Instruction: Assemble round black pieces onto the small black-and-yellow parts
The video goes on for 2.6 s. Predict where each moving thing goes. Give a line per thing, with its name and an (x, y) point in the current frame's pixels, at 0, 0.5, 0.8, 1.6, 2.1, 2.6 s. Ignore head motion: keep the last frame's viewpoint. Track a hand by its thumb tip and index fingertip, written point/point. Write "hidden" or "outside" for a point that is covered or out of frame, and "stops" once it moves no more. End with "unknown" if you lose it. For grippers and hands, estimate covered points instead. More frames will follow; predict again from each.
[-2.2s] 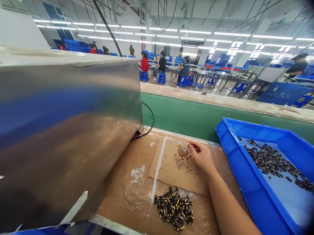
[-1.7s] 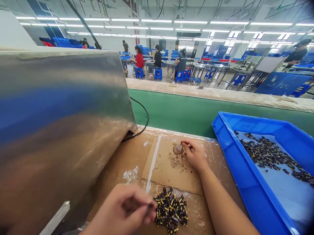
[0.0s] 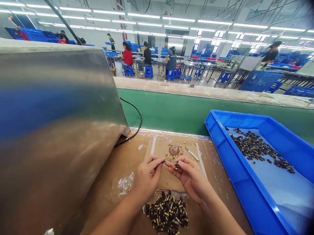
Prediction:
small black-and-yellow part: (177, 166) (183, 168) (178, 171) (170, 168) stops
round black piece: (164, 161) (169, 166) (165, 162) (166, 164) (167, 165) (169, 167)
left hand: (162, 164)/(167, 159) (167, 171)/(169, 168) (166, 163)/(164, 162) (166, 164)/(165, 165) (167, 166)/(166, 166) (167, 170)/(169, 170)
right hand: (179, 161)/(178, 162) (185, 165)/(182, 167) (180, 167)/(178, 164) (172, 175)/(170, 170) (173, 174)/(170, 171) (176, 177)/(172, 172)

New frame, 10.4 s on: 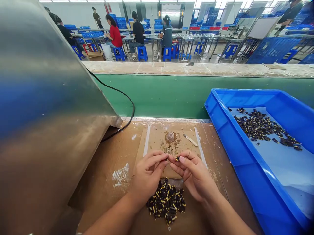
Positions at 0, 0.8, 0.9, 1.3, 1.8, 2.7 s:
small black-and-yellow part: (178, 159) (169, 160) (168, 160) (168, 161) (169, 161) (170, 164)
round black piece: hidden (163, 156) (164, 156) (164, 157) (167, 159) (168, 162)
left hand: (166, 161)/(169, 156) (164, 158)/(163, 157) (164, 159)/(163, 158) (164, 160)/(164, 159) (167, 164)/(168, 162) (166, 169)/(170, 167)
right hand: (180, 157)/(182, 157) (172, 166)/(169, 159) (172, 166)/(168, 160) (172, 167)/(167, 160) (175, 167)/(169, 162) (176, 175)/(173, 169)

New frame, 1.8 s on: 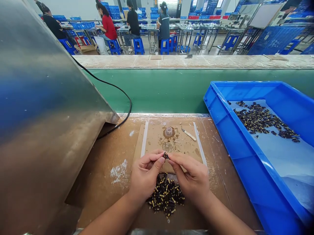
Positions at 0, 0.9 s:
right hand: (173, 162)/(166, 157) (174, 170)/(170, 164)

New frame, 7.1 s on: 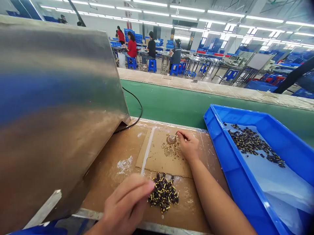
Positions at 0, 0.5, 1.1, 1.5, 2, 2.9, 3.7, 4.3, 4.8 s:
small black-and-yellow part: (177, 133) (173, 133) (172, 134) (173, 134) (174, 132) (167, 149) (182, 132) (162, 151) (162, 152)
left hand: (145, 188)/(154, 185) (164, 155)/(167, 154) (163, 151)/(166, 149) (163, 152)/(166, 150) (158, 145)/(157, 147) (159, 150)/(159, 151) (155, 144)/(154, 146) (157, 148)/(157, 149) (159, 149)/(159, 149)
right hand: (179, 133)/(177, 131) (176, 134)/(172, 132) (175, 134)/(171, 132) (175, 134)/(172, 132) (177, 134)/(175, 132) (168, 151)/(167, 149) (183, 138)/(182, 133) (164, 159)/(163, 152) (164, 159)/(162, 152)

